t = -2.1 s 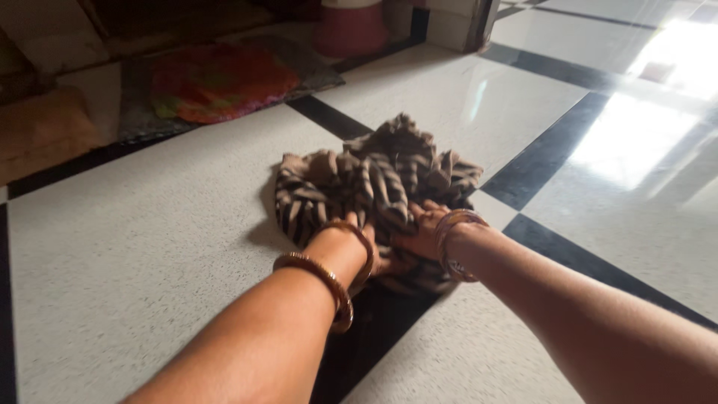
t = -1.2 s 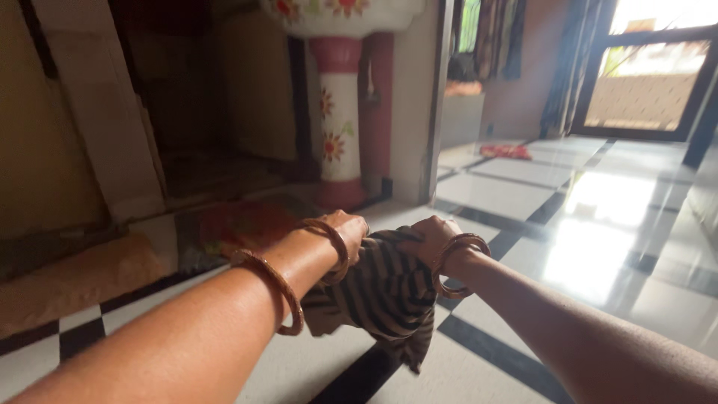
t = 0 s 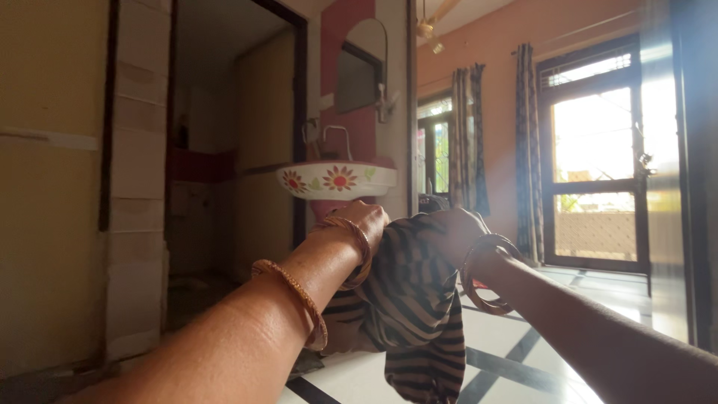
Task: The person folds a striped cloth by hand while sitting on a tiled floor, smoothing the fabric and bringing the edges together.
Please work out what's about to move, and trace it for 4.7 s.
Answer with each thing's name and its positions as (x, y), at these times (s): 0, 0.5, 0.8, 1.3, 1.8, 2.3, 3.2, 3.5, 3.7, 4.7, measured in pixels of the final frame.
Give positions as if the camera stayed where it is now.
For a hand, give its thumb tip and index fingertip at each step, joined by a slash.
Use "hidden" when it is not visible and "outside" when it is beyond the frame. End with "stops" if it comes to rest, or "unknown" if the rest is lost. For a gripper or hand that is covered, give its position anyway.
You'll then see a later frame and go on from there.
brown and black striped cloth: (404, 294) (436, 318) (437, 327) (470, 349) (440, 350) (404, 390) outside outside outside outside
left hand: (361, 240)/(374, 234) (402, 264)/(403, 260) (420, 266)/(416, 265) (445, 308)/(444, 301) (408, 316)/(405, 301) (368, 353)/(365, 345) outside outside outside outside
right hand: (419, 234)/(421, 221) (455, 269)/(447, 259) (451, 282)/(455, 281) (470, 310)/(478, 311) (456, 311)/(475, 309) (416, 352)/(421, 341) outside outside outside outside

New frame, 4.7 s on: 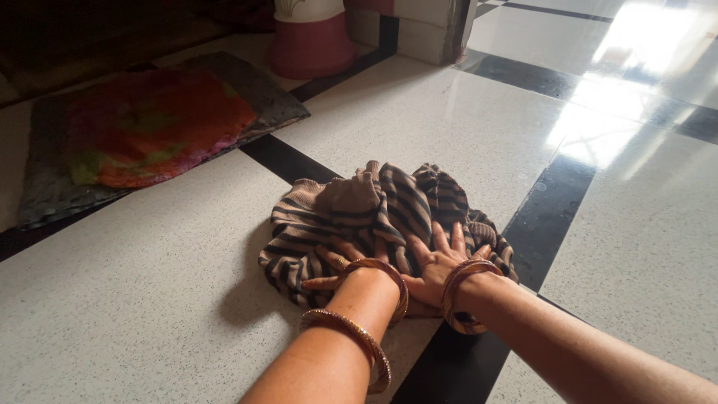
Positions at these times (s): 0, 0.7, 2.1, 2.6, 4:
brown and black striped cloth: (384, 233) (385, 236) (407, 217) (417, 235) (424, 249)
left hand: (412, 312)/(388, 259) (407, 302)/(381, 248) (433, 286)/(403, 230) (453, 314)/(409, 230) (451, 332)/(418, 249)
right hand: (390, 280)/(412, 235) (388, 275)/(411, 229) (427, 264)/(436, 219) (428, 284)/(441, 235) (432, 304)/(453, 255)

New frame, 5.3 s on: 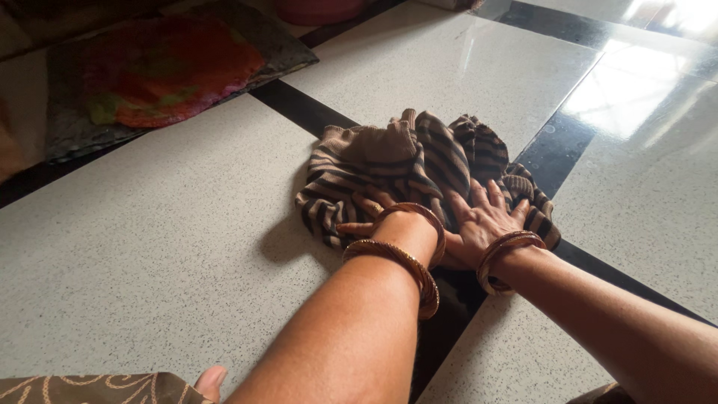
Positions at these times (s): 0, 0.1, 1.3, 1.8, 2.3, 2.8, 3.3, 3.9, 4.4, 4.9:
brown and black striped cloth: (421, 184) (421, 182) (418, 166) (418, 157) (420, 161) (416, 176) (432, 199) (442, 215) stops
right hand: (425, 235)/(453, 189) (423, 230)/(452, 187) (420, 203)/(445, 169) (420, 194)/(446, 160) (423, 191)/(446, 160) (427, 225)/(443, 180) (438, 252)/(461, 204) (454, 276)/(473, 222) (456, 270)/(473, 222) (457, 265)/(473, 215)

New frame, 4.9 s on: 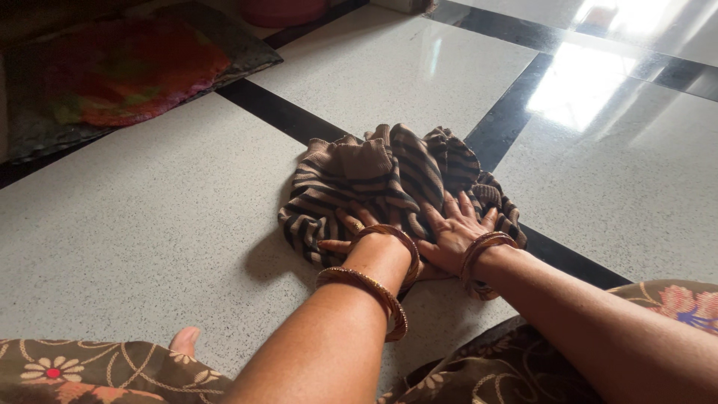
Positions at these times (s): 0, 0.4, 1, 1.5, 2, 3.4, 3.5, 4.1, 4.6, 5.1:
brown and black striped cloth: (397, 198) (399, 195) (390, 189) (382, 174) (381, 162) (390, 157) (390, 159) (447, 41) outside hidden
left hand: (426, 273)/(393, 215) (429, 265)/(397, 208) (420, 250)/(392, 197) (421, 237)/(395, 189) (409, 238)/(387, 192) (410, 228)/(384, 178) (406, 234)/(378, 178) outside unknown
right hand: (413, 246)/(425, 200) (414, 240)/(426, 197) (402, 226)/(419, 187) (398, 209)/(410, 170) (400, 197)/(415, 161) (417, 213)/(408, 202) (410, 200)/(422, 172) outside unknown

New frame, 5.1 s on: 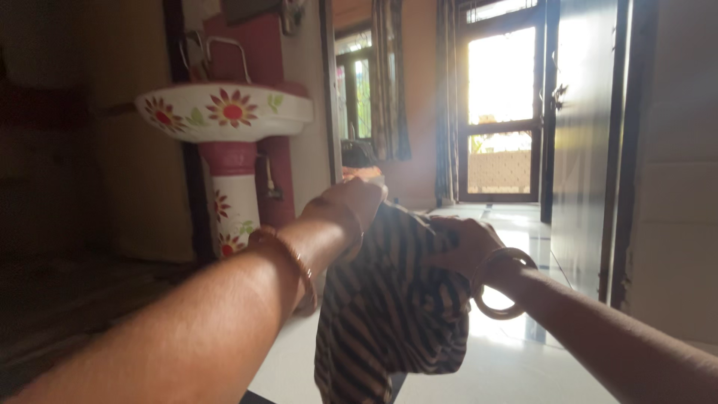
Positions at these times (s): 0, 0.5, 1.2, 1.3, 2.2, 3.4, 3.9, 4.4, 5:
brown and black striped cloth: (390, 294) (418, 314) (486, 293) (500, 299) (431, 326) outside outside stops
left hand: (367, 206)/(373, 203) (392, 219)/(399, 218) (453, 212)/(455, 211) (463, 212)/(465, 214) (383, 258)/(397, 248) outside outside/(394, 401) unknown
right hand: (422, 263)/(425, 223) (470, 290)/(465, 273) (523, 275)/(518, 271) (530, 275)/(528, 275) (474, 286)/(479, 292) outside outside outside outside/(427, 400)

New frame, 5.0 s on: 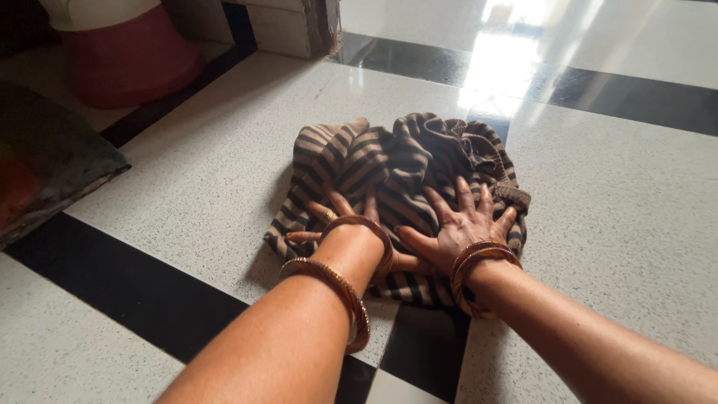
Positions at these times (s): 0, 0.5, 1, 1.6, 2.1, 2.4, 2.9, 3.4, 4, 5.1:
brown and black striped cloth: (402, 204) (401, 195) (405, 192) (412, 201) (418, 219) (422, 219) (415, 219) (413, 219) (417, 216) (412, 209)
right hand: (400, 235)/(430, 191) (400, 224)/(433, 181) (399, 233)/(426, 181) (411, 250)/(436, 193) (420, 277)/(443, 211) (423, 282)/(443, 214) (415, 274)/(439, 211) (411, 269)/(437, 210) (412, 261)/(437, 205) (408, 253)/(432, 202)

